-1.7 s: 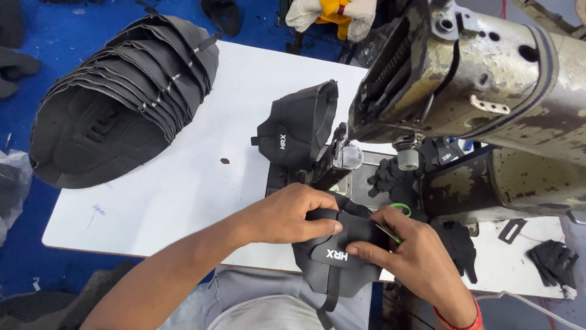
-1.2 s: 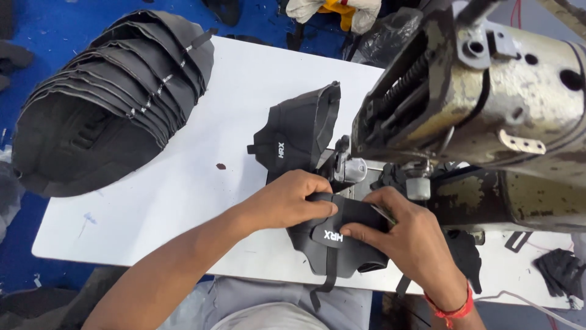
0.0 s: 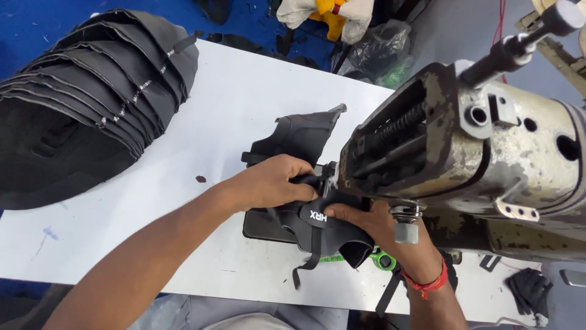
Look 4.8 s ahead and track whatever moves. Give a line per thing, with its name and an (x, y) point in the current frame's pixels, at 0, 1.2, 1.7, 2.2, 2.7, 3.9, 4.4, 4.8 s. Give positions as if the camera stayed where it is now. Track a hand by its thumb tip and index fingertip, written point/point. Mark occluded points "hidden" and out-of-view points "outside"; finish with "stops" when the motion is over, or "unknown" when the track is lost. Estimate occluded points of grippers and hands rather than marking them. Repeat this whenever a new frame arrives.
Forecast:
black HRX shoe upper: (322, 223) (321, 213) (323, 209) (322, 209) (323, 201) (309, 187) (307, 190) (307, 200)
small green thread snips: hidden hidden (373, 211) (372, 212) (364, 215) (371, 228) (372, 225) (373, 222)
left hand: (316, 198)/(315, 195) (313, 197)/(321, 172) (296, 179)/(298, 143) (319, 206)/(308, 159) (316, 196)/(313, 149) (316, 199)/(291, 164) (320, 212)/(287, 171) (301, 141)/(291, 134)
right hand: (341, 221)/(357, 209) (339, 216)/(351, 200) (339, 216)/(353, 202) (338, 214)/(350, 207) (345, 203)/(359, 200) (356, 217)/(360, 202) (360, 214)/(364, 205) (363, 213)/(367, 201)

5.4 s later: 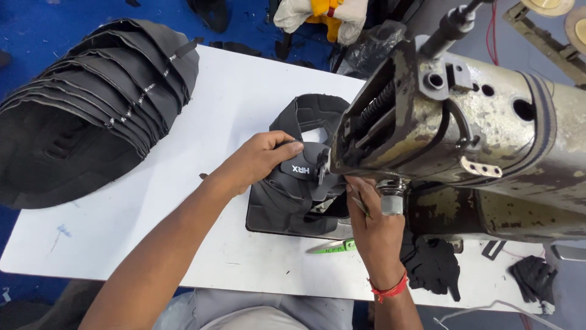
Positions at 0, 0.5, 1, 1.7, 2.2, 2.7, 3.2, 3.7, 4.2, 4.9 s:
black HRX shoe upper: (295, 186) (293, 188) (295, 187) (285, 195) (259, 215) (294, 207) (314, 217) (310, 216) (309, 213) (309, 211)
black HRX shoe upper: (309, 116) (309, 116) (309, 116) (245, 112) (215, 105) (196, 42) hidden hidden hidden hidden
small green thread snips: (360, 203) (361, 204) (368, 206) (341, 238) (363, 235) (382, 233) (376, 208) (359, 195) stops
left hand: (301, 147)/(302, 152) (301, 146)/(302, 153) (300, 150)/(302, 157) (238, 138)/(225, 126) (193, 167)/(188, 157) (280, 197)/(288, 151) (301, 214)/(298, 182) (303, 195)/(295, 178) (299, 189)/(292, 175) (299, 196)/(296, 171)
right hand: (351, 191)/(350, 177) (349, 193)/(352, 176) (353, 194)/(359, 179) (319, 240)/(344, 218) (256, 164)/(280, 167) (369, 218)/(371, 211) (360, 206)/(354, 189) (335, 200)/(334, 201) (328, 199)/(338, 204) (332, 193)/(326, 189)

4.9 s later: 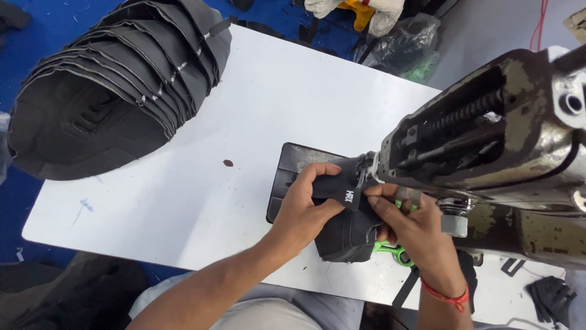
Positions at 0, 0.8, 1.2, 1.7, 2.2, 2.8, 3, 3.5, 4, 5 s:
black HRX shoe upper: (346, 215) (343, 213) (346, 211) (346, 211) (346, 210) (349, 210) (349, 209) (347, 208) (345, 205) (354, 196)
small green thread snips: (405, 202) (401, 199) (409, 201) (418, 205) (423, 206) (425, 204) (429, 203) (418, 205) (413, 206) (417, 209)
left hand: (344, 200)/(340, 174) (338, 190)/(344, 180) (350, 196)/(347, 178) (350, 195)/(346, 177) (349, 196)/(343, 177) (352, 195)/(346, 177) (351, 194)/(346, 177) (350, 195)/(345, 175) (347, 191)/(345, 170) (350, 177)/(348, 158)
right hand: (375, 200)/(368, 195) (367, 201)/(365, 198) (375, 204)/(372, 199) (384, 201)/(380, 194) (391, 198)/(383, 193) (394, 201)/(395, 192) (404, 194)/(399, 188) (384, 201)/(383, 187) (375, 202)/(380, 184) (392, 198)/(390, 186)

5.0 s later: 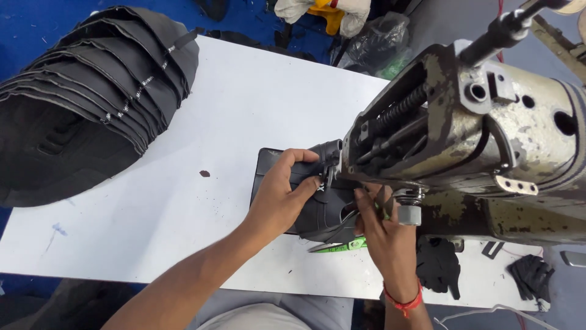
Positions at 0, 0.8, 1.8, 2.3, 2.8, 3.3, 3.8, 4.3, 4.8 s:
black HRX shoe upper: (326, 197) (316, 197) (322, 192) (322, 182) (321, 177) (317, 170) (314, 168) (314, 166) (318, 183)
small green thread snips: (384, 205) (357, 245) (353, 236) (357, 228) (337, 248) (342, 229) (351, 223) (354, 225) (346, 234)
left hand: (318, 179)/(315, 161) (319, 195)/(319, 171) (321, 196)/(319, 164) (324, 186)/(320, 155) (321, 185)/(322, 149) (319, 177)/(319, 142) (317, 176)/(313, 142) (310, 141)/(317, 133) (303, 194)/(310, 165)
right hand: (360, 197)/(358, 185) (333, 237)/(343, 208) (324, 234)/(351, 181) (330, 225)/(353, 177) (324, 231)/(334, 201) (334, 215)/(340, 183) (339, 210)/(341, 179) (340, 212)/(343, 179) (345, 219)/(340, 190)

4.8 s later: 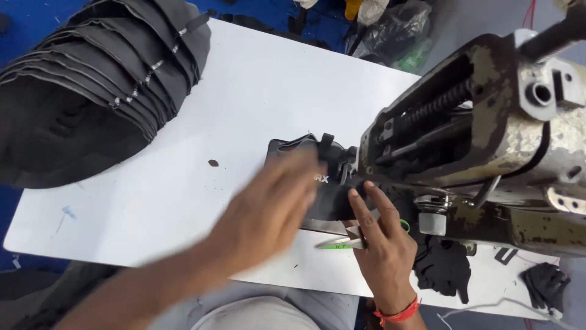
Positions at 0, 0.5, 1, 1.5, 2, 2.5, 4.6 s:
black HRX shoe upper: (328, 182) (313, 188) (321, 188) (325, 183) (328, 181) (325, 164) (335, 170)
small green thread snips: (355, 237) (344, 236) (354, 221) (366, 223) (369, 215) (359, 218) (343, 281)
left hand: (312, 196)/(320, 165) (320, 187)/(338, 160) (323, 189)/(336, 154) (322, 199)/(324, 155) (325, 192)/(324, 147) (332, 161)/(350, 138) unknown
right hand: (354, 219)/(351, 191) (356, 221)/(348, 190) (360, 205)/(351, 177) (369, 208)/(353, 179) (369, 199)/(355, 175) (371, 203)/(359, 177) (334, 271)/(333, 262)

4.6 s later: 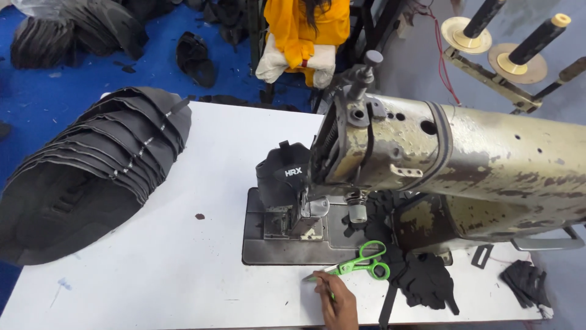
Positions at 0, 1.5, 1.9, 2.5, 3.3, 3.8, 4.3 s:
small green thread snips: (330, 293) (370, 326) (422, 307) (435, 271) (392, 324) (408, 297) (427, 267)
black webbing strip: (389, 301) (377, 296) (376, 300) (376, 300) (381, 297) (224, 320) hidden
right hand: (320, 285)/(318, 276) outside/(368, 306) (407, 295)/(414, 291) (419, 271)/(439, 266) outside/(389, 309) (393, 284)/(394, 274) (419, 267)/(425, 262)

